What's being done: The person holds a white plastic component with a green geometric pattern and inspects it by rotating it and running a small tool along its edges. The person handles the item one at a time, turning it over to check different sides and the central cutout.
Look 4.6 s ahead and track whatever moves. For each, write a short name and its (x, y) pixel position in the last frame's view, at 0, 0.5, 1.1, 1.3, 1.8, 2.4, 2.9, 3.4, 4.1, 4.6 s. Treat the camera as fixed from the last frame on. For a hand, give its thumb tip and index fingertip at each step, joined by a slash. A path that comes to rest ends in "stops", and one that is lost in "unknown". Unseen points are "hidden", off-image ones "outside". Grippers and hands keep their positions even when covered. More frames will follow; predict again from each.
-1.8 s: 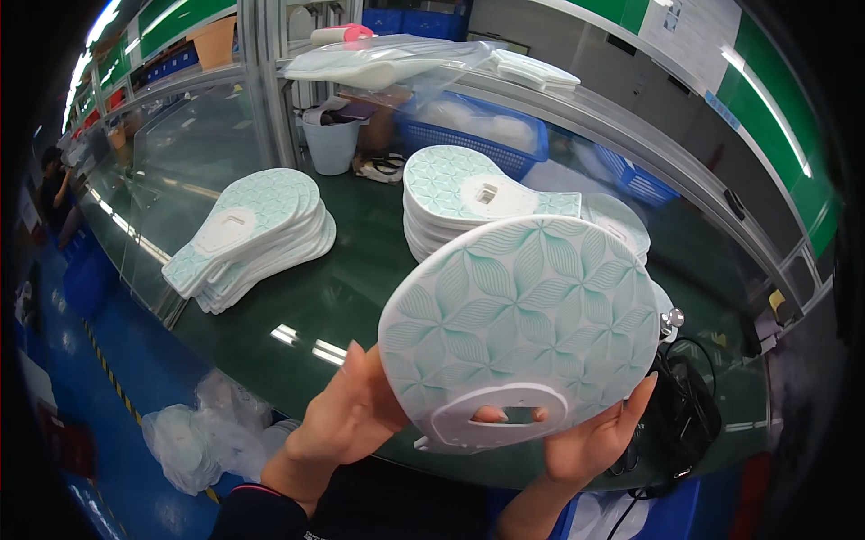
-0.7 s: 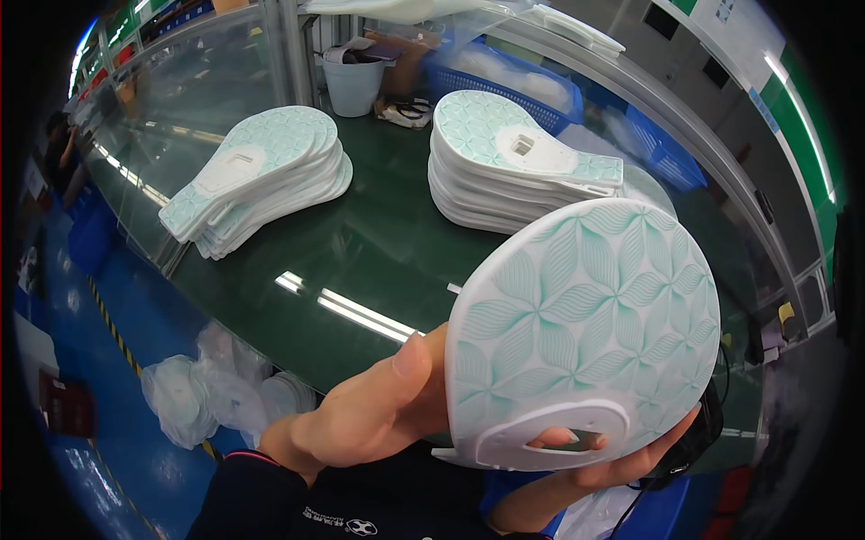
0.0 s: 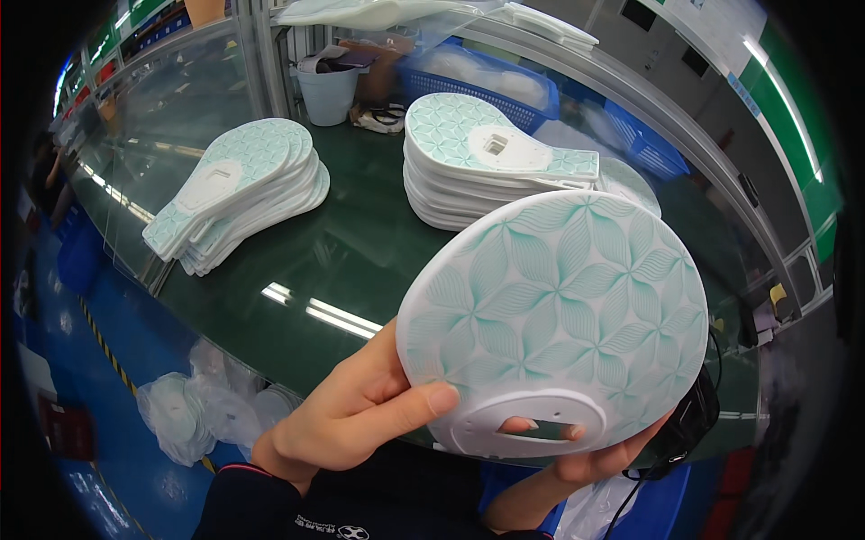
white paddle-shaped plastic panel with green pattern: (551, 331) (553, 337) (542, 347) (550, 351) (542, 363) (540, 372) (538, 385) (479, 375) (485, 407) (503, 417)
small yellow scraper blade: hidden hidden hidden hidden hidden hidden hidden (568, 360) (651, 404) (546, 459)
left hand: (443, 404)/(453, 294) (445, 443)/(456, 302) (392, 363)/(457, 310) (400, 372)/(464, 319) (442, 404)/(444, 298) (395, 371)/(452, 318) (396, 413)/(451, 341) (408, 334)/(412, 312) (443, 393)/(449, 374) (471, 431)/(479, 399)

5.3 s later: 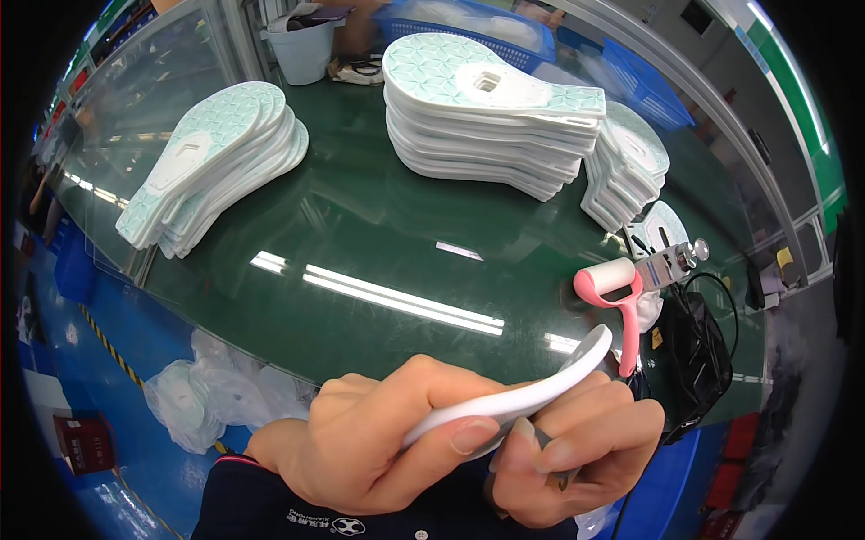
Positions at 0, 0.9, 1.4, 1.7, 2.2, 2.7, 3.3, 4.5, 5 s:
white paddle-shaped plastic panel with green pattern: (514, 405) (505, 379) (484, 324) (543, 305) (593, 297) (543, 299) (534, 304) (526, 304) (524, 307)
small yellow scraper blade: (557, 458) (545, 444) hidden hidden hidden hidden hidden hidden hidden
left hand: (513, 425)/(494, 399) (458, 366)/(470, 357) (350, 247)/(401, 244) (439, 338)/(453, 247) (469, 437)/(473, 305) (455, 379)/(441, 278) (453, 380)/(436, 283) (447, 374)/(433, 286) (445, 376)/(432, 290)
right hand: (503, 434)/(564, 447) (514, 440)/(581, 429) (622, 343)/(608, 313) (607, 384)/(564, 342) (662, 394)/(616, 365) (596, 367)/(573, 319) (582, 368)/(558, 324) (563, 371)/(541, 330) (561, 371)/(538, 336)

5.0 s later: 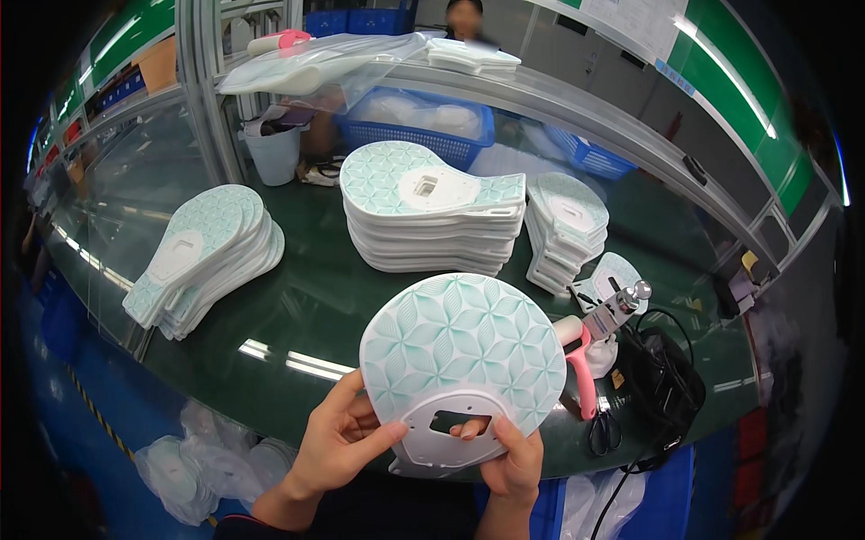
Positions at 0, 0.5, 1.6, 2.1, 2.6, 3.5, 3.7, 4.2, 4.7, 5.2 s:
white paddle-shaped plastic panel with green pattern: (461, 373) (463, 373) (385, 397) (388, 362) (395, 366) (396, 363) (401, 362) (411, 337) (462, 284) (466, 281)
right hand: (502, 419)/(480, 394) (505, 419)/(483, 393) (418, 431)/(407, 415) (411, 380)/(402, 374) (418, 378)/(414, 371) (412, 381)/(404, 369) (419, 379)/(411, 366) (439, 377)/(433, 350) (499, 349)/(510, 304) (606, 344)/(571, 301)

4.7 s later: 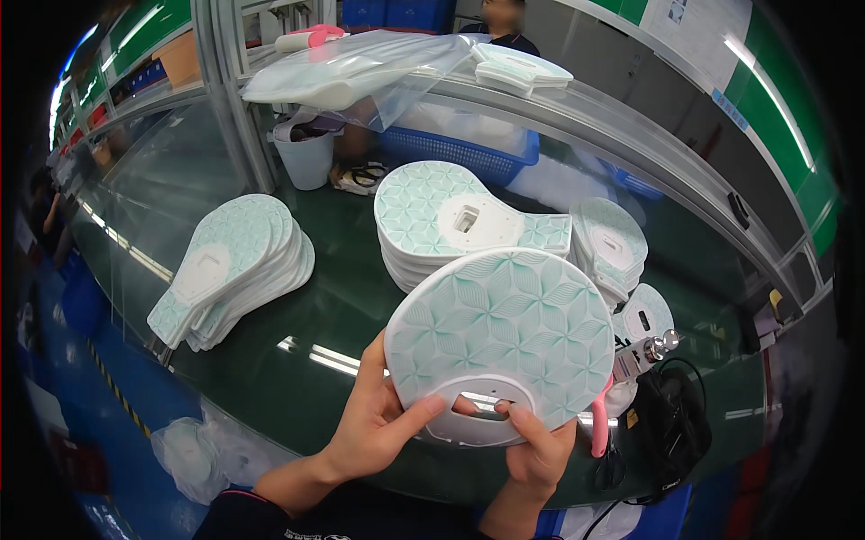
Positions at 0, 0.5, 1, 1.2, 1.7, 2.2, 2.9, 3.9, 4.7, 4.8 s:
white paddle-shaped plastic panel with green pattern: (497, 351) (502, 351) (514, 362) (504, 360) (512, 356) (494, 376) (480, 366) (479, 375) (473, 352) (460, 337)
left hand: (439, 404)/(407, 318) (386, 393)/(395, 323) (364, 407)/(422, 353) (351, 399)/(423, 361) (344, 404)/(428, 380) (341, 421)/(429, 399) (399, 435)/(411, 363) (388, 443)/(380, 343) (393, 400)/(408, 337) (373, 386)/(394, 327)
right hand: (524, 414)/(541, 365) (624, 414)/(600, 365) (632, 420)/(620, 377) (603, 436)/(634, 388) (645, 440)/(645, 384) (587, 469)/(642, 404) (616, 408)/(597, 364) (615, 413)/(595, 369) (555, 389)/(558, 363) (574, 386)/(568, 375)

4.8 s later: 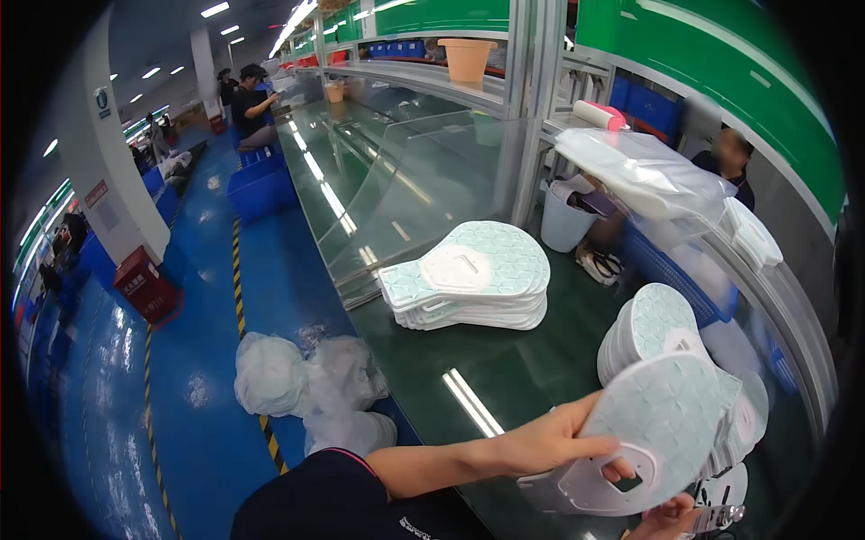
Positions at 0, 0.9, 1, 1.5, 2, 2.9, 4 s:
white paddle-shaped plastic panel with green pattern: (649, 435) (660, 464) (662, 465) (654, 470) (654, 475) (634, 483) (624, 459)
left hand: (618, 442)/(635, 407) (597, 505)/(638, 415) (593, 509)/(636, 424) (588, 485)/(619, 448) (575, 429)/(625, 439) (650, 412)/(633, 427) (599, 418)/(608, 417)
right hand: (676, 507)/(675, 498) (659, 535)/(655, 505) (661, 539)/(666, 505) outside/(663, 509) outside/(665, 507) (616, 537)/(640, 496) (649, 524)/(651, 502)

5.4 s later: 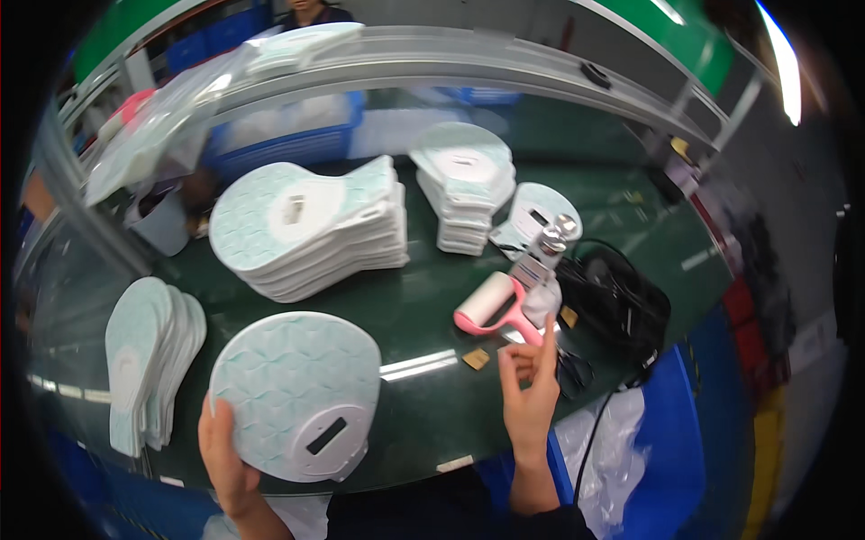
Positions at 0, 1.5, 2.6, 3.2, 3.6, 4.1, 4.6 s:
white paddle-shaped plastic panel with green pattern: (297, 398) (288, 395) (282, 406) (305, 417) (319, 414) (321, 409) (318, 397)
small yellow scraper blade: (476, 359) (487, 358) (397, 451) (347, 466) (344, 456) (348, 451) (328, 458)
left hand: (221, 401)/(235, 373) (224, 401)/(240, 375) (232, 430)/(263, 397) (267, 445)/(296, 412) (297, 448)/(304, 413) (299, 442)/(307, 409) (255, 415)/(288, 384)
right hand: (512, 359)/(549, 323) (494, 369)/(502, 351) (438, 437)/(420, 409) (325, 453)/(350, 431) (323, 443)/(350, 430) (325, 442)/(354, 425) (358, 460)/(378, 427)

